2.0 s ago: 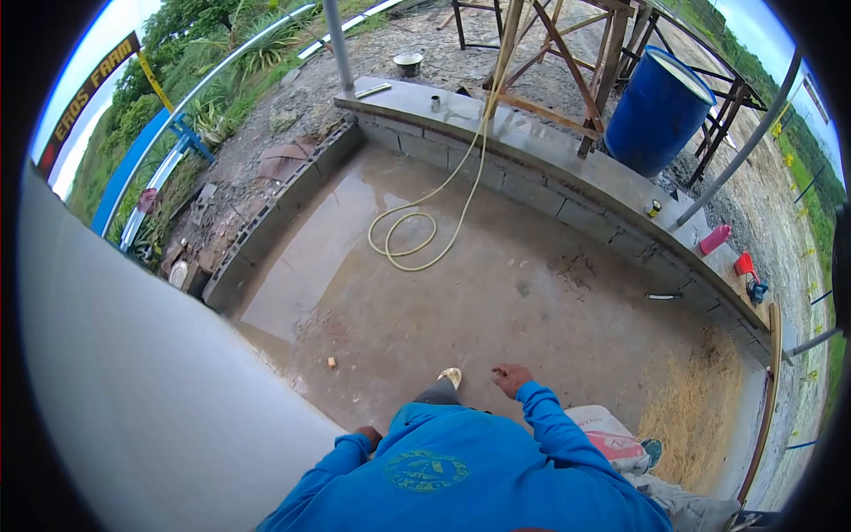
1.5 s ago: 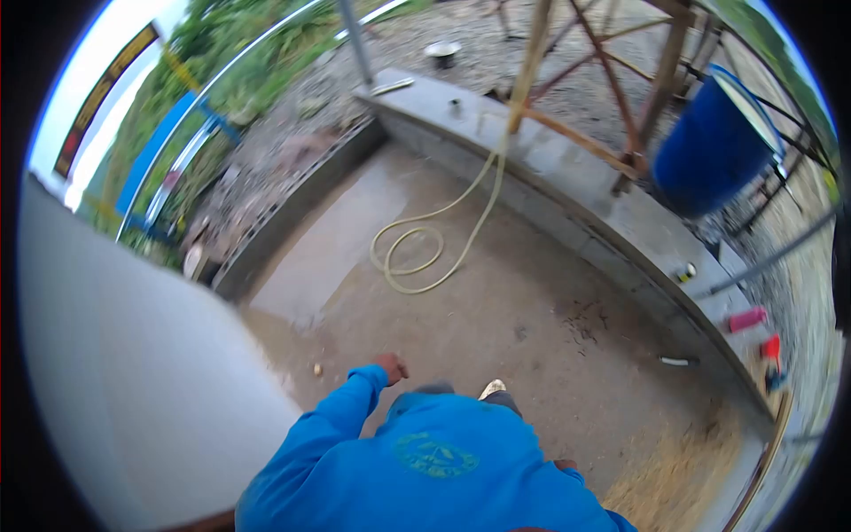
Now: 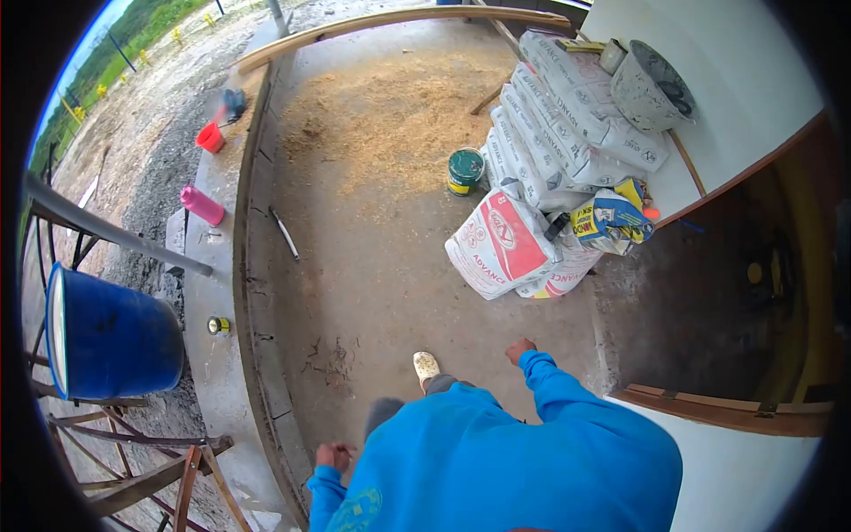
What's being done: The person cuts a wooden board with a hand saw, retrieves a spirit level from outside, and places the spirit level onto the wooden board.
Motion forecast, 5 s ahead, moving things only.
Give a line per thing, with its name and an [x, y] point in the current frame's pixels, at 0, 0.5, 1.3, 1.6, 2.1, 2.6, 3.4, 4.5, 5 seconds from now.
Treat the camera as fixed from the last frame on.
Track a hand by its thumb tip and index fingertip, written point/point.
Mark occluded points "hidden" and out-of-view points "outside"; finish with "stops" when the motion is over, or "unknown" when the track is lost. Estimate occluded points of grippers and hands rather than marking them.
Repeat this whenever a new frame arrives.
long narrow wooden strip: [399, 17] [399, 17] [399, 17] [399, 17] [399, 17] [399, 17] [436, 11] [417, 6] [419, 7]
left hand: [344, 451]/[351, 450] [317, 341]/[319, 343] [340, 139]/[344, 141] [328, 94]/[334, 92] [329, 56]/[329, 59] [355, 13]/[354, 16] [378, 14]/[379, 14] [378, 6]/[380, 5] outside
right hand: [512, 351]/[512, 351] [483, 315]/[487, 321] [473, 182]/[476, 188] [455, 62]/[459, 68] [432, 60]/[437, 66] [429, 33]/[430, 37] [408, 25]/[409, 28] [412, 12]/[415, 17] outside/[445, 9]

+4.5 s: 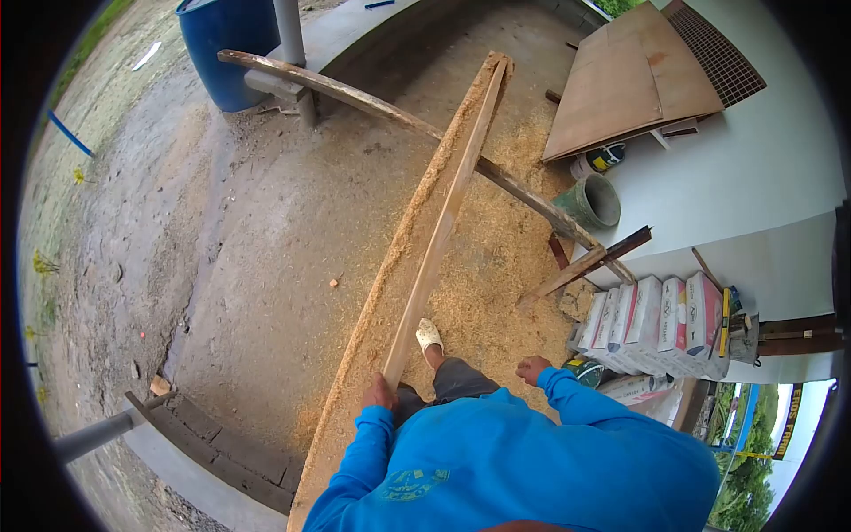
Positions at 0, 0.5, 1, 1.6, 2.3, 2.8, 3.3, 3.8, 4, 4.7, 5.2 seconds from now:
long narrow wooden strip: [419, 295] [417, 288] [413, 296] [397, 298] [577, 171] [577, 171] [577, 171] [577, 171] [577, 171] hidden hidden
left hand: [396, 394]/[381, 381] [387, 395]/[377, 386] [354, 472]/[341, 465] [350, 468]/[329, 447] [533, 417]/[526, 407] [587, 418]/[580, 410] [661, 405]/[659, 398] [673, 432]/[669, 430] [659, 409]/[657, 405] [696, 374]/[694, 372] [706, 339]/[703, 338]
right hand: [517, 373]/[519, 368] [428, 233]/[444, 239] [382, 345]/[403, 337] [473, 406]/[478, 394] [546, 523]/[546, 522] [599, 477]/[596, 475] [621, 498]/[618, 498] [655, 488]/[652, 489] [667, 475]/[664, 477] [697, 420]/[693, 423] [721, 360]/[719, 361]

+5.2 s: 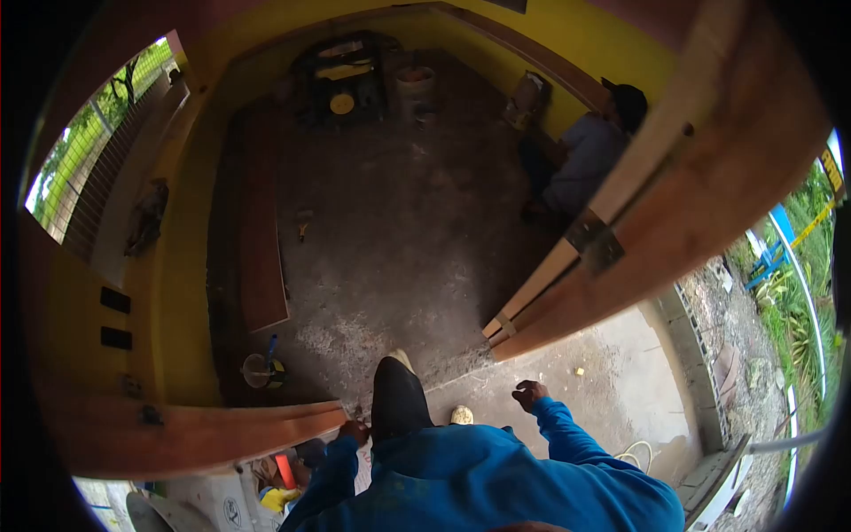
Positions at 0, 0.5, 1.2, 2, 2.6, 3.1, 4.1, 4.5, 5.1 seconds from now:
left hand: [373, 431]/[364, 433] [325, 322]/[317, 320] [265, 11]/[260, 7] outside outside [318, 169]/[315, 170] [291, 177]/[286, 185] [324, 202]/[324, 209] [406, 231]/[405, 240]
right hand: [512, 395]/[518, 391] [444, 316]/[452, 310] [465, 229]/[472, 237] [419, 240]/[421, 255] [437, 172]/[442, 180] [434, 223]/[439, 232] [442, 148]/[444, 151] [410, 112]/[411, 115] [341, 152]/[342, 155]

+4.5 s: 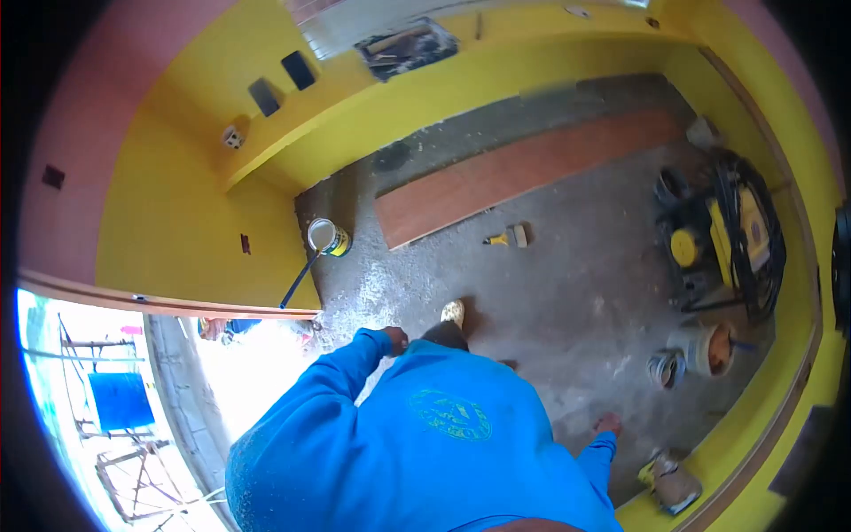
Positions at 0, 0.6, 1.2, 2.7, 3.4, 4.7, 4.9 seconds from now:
yellow spirit level: hidden hidden hidden [132, 232] [140, 209] [178, 459] [192, 458]
left hand: [403, 350]/[403, 347] [364, 441]/[359, 437] [303, 456]/[306, 454] [166, 405]/[169, 405] [143, 342]/[145, 343] [168, 376]/[172, 373] [186, 377]/[191, 373]
right hand: [606, 412]/[604, 411] [547, 320]/[549, 316] [298, 369]/[296, 357] [168, 354]/[171, 350] [140, 218]/[138, 209] [174, 452]/[175, 453] [188, 453]/[190, 454]

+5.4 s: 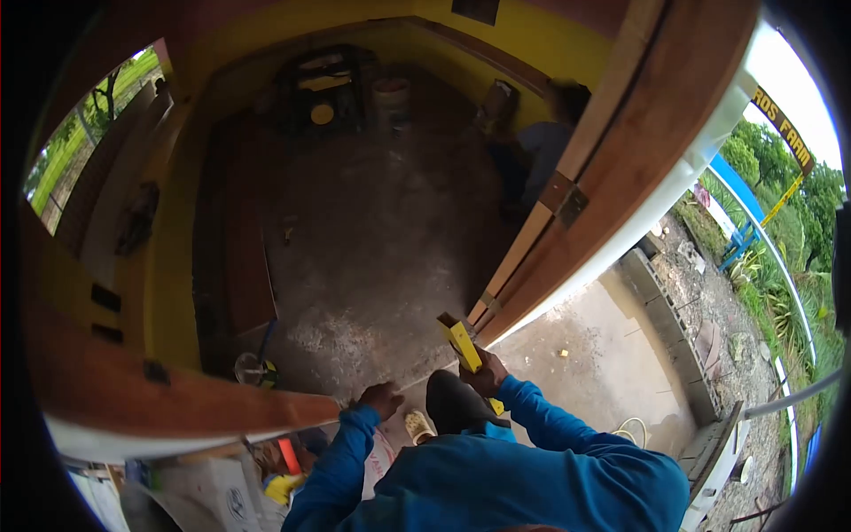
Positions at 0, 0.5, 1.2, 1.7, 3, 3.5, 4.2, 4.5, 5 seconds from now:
yellow spirit level: [472, 362] [419, 200] [433, 86] [453, 87] [501, 61] stops
left hand: [402, 397]/[396, 390] [337, 307]/[333, 306] [324, 174]/[325, 174] [388, 94]/[387, 97] [409, 68]/[408, 71] [419, 63]/[417, 65] stops
right hand: [462, 369]/[463, 358] [415, 203]/[417, 197] [427, 81]/[429, 82] [447, 82]/[449, 88] [503, 61]/[507, 60] [477, 70]/[484, 73] [472, 92]/[474, 97] [472, 84]/[475, 89] [471, 92]/[473, 98]

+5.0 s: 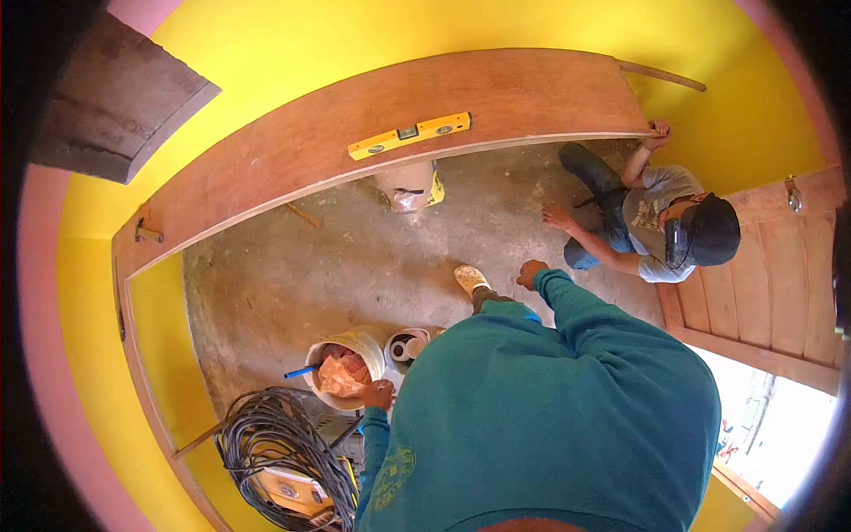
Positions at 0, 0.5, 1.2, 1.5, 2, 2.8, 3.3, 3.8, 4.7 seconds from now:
yellow spirit level: [410, 136] [410, 136] [410, 136] [410, 136] [410, 136] [403, 139] [585, 96] [600, 100] [590, 107]
left hand: [393, 384]/[391, 382] [389, 381]/[389, 382] [389, 384]/[388, 384] [386, 380]/[383, 379] [394, 383]/[392, 381] [394, 398]/[393, 395] [387, 282]/[384, 281] [366, 211]/[363, 210] [382, 194]/[383, 194]
right hand: [519, 282]/[525, 278] [516, 281]/[523, 279] [512, 285]/[519, 282] [513, 282]/[519, 279] [531, 309]/[537, 305] [448, 131]/[452, 106] [603, 115]/[610, 116] [613, 119]/[636, 122] [560, 201]/[564, 193]

